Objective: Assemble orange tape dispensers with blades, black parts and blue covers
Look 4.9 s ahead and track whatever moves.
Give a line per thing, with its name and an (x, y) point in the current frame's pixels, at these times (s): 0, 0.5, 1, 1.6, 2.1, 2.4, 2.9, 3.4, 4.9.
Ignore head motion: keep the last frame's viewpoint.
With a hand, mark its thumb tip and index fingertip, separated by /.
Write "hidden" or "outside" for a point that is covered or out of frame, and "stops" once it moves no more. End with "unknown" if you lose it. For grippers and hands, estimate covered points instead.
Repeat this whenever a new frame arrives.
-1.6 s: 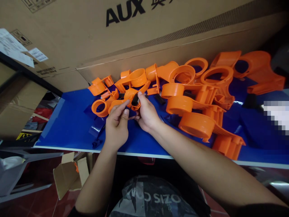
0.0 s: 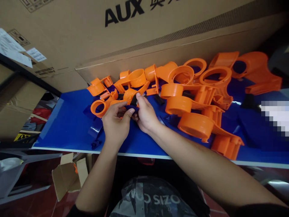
left hand: (132, 108)/(127, 102) (132, 111)/(127, 105) (136, 114)/(130, 104) (132, 116)/(124, 104) (131, 116)/(122, 103) (130, 117)/(123, 104) (130, 116)/(126, 104) (133, 113)/(129, 102) (133, 114)/(128, 107)

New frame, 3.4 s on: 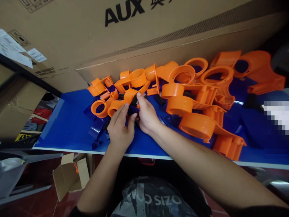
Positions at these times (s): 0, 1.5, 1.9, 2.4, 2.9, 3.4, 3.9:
small blue plastic cover: (132, 110) (131, 113) (132, 115) (131, 116) (132, 113) stops
left hand: (134, 114)/(129, 103) (134, 114)/(128, 107) (132, 116)/(130, 112) (128, 117)/(129, 115) (128, 116)/(129, 117) (127, 116)/(125, 116) (127, 116)/(125, 116)
right hand: (138, 90)/(135, 100) (138, 90)/(134, 99) (137, 90)/(135, 101) (137, 88)/(136, 99) (143, 80)/(139, 97) (139, 85)/(136, 98) (139, 87)/(136, 99)

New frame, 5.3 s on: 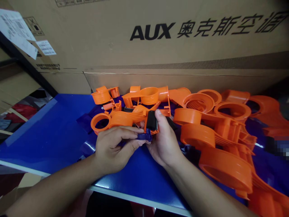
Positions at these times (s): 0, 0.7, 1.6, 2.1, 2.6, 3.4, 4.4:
orange tape dispenser with black roller: (134, 117) (135, 117) (136, 117) (136, 119) (143, 115) (153, 96) (154, 101)
small blue plastic cover: (144, 136) (143, 134) (147, 142) (138, 141) (142, 144) (149, 147) (149, 147)
left hand: (144, 141)/(138, 139) (141, 139)/(138, 135) (139, 141)/(140, 146) (131, 143)/(135, 143) unknown
right hand: (157, 104)/(150, 118) (157, 103)/(150, 119) (158, 104)/(150, 116) (159, 105)/(149, 117) (173, 96)/(158, 112) (188, 76)/(170, 95) (192, 78)/(171, 99)

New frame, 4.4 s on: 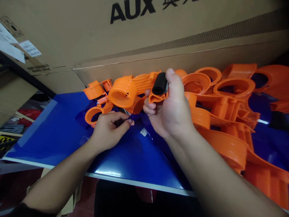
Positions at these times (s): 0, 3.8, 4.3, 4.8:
orange tape dispenser with black roller: (139, 88) (130, 97) stops
small blue plastic cover: (124, 121) (135, 109) (135, 106) (132, 106)
left hand: (131, 120)/(133, 121) (136, 108)/(131, 111) (137, 107)/(131, 112) (135, 108)/(129, 114)
right hand: (174, 56)/(156, 83) (159, 76)/(145, 101) (153, 82)/(145, 100) (154, 82)/(146, 100)

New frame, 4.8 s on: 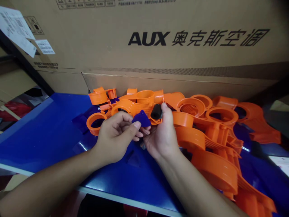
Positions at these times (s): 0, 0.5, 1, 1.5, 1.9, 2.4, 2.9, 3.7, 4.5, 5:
orange tape dispenser with black roller: (137, 109) (137, 110) (135, 110) (132, 111) (131, 111) (133, 112) (132, 112) (131, 112) stops
small blue plastic cover: (141, 119) (139, 120) (141, 120) (144, 121) (144, 123) (145, 125) (144, 125) (142, 124) (143, 123) (143, 127)
left hand: (145, 121)/(137, 126) (141, 125)/(132, 126) (141, 122)/(138, 120) (140, 120)/(142, 115) (139, 120)/(143, 113) (139, 123)/(144, 119) (140, 123)/(143, 117) (138, 120)/(141, 118) (143, 128)/(145, 112) (140, 128)/(144, 116)
right hand: (162, 100)/(152, 115) (161, 100)/(151, 114) (159, 101)/(149, 117) (155, 101)/(145, 117) (153, 101)/(146, 116) (156, 102)/(148, 117) (154, 102)/(147, 115) (152, 102)/(145, 116) (151, 104)/(144, 112) (150, 105)/(143, 108)

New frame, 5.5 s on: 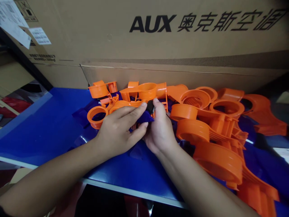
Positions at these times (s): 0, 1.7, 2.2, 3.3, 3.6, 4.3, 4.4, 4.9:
small blue plastic cover: (145, 118) (144, 116) (145, 119) (138, 114) (140, 115) (143, 116) stops
left hand: (143, 121)/(151, 105) (146, 122)/(153, 122) (145, 120)/(149, 120) (139, 114)/(142, 105) (138, 116)/(146, 108) (141, 117)/(138, 110) (141, 118)/(140, 110) (142, 116)/(139, 112)
right hand: (156, 95)/(145, 100) (156, 93)/(145, 105) (155, 94)/(147, 105) (155, 94)/(147, 107) (155, 92)/(147, 107) (153, 94)/(147, 106) (154, 93)/(147, 106) (154, 96)/(149, 109)

